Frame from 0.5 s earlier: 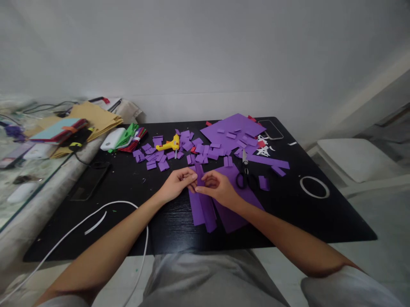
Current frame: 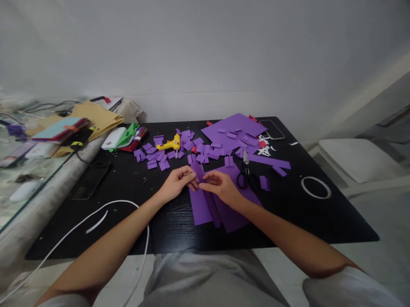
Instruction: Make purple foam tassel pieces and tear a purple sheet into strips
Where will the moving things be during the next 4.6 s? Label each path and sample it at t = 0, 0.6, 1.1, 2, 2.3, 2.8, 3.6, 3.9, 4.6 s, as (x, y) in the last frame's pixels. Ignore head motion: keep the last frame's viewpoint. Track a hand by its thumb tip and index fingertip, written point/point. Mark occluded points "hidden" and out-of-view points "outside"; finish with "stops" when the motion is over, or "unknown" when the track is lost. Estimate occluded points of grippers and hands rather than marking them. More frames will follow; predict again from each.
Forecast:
long folded purple strip: (208, 197) (200, 197) (184, 194) (179, 200) (179, 201) (182, 206) (179, 209) stops
left hand: (198, 174)/(195, 179) (198, 173)/(197, 176) (201, 178)/(200, 180) (203, 184)/(201, 191) (204, 187)/(200, 191) unknown
right hand: (199, 187)/(204, 180) (197, 189)/(199, 183) (198, 189)/(194, 186) (204, 177)/(207, 178) (204, 178)/(209, 175) (202, 181)/(205, 178) (201, 183)/(202, 180) stops

